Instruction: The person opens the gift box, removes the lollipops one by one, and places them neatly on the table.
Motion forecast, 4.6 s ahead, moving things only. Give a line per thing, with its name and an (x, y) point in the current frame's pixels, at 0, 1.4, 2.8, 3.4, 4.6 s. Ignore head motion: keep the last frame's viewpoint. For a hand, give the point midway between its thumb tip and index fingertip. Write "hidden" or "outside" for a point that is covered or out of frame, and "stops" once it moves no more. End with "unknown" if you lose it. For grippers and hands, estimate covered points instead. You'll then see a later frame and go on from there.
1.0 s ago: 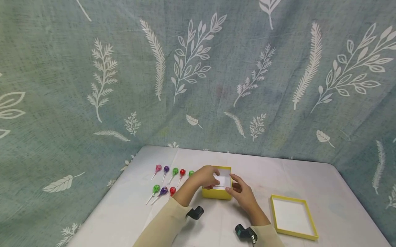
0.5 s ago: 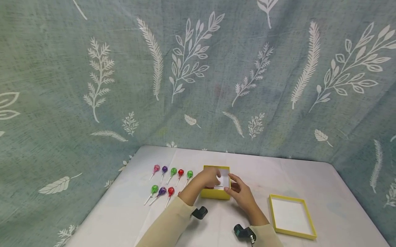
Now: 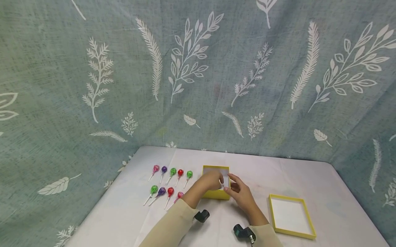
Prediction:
red lollipop with white stick: hidden (227, 181) (209, 168) (181, 175) (145, 185)
left hand: (215, 185) (220, 183) (205, 166) (176, 174) (142, 183)

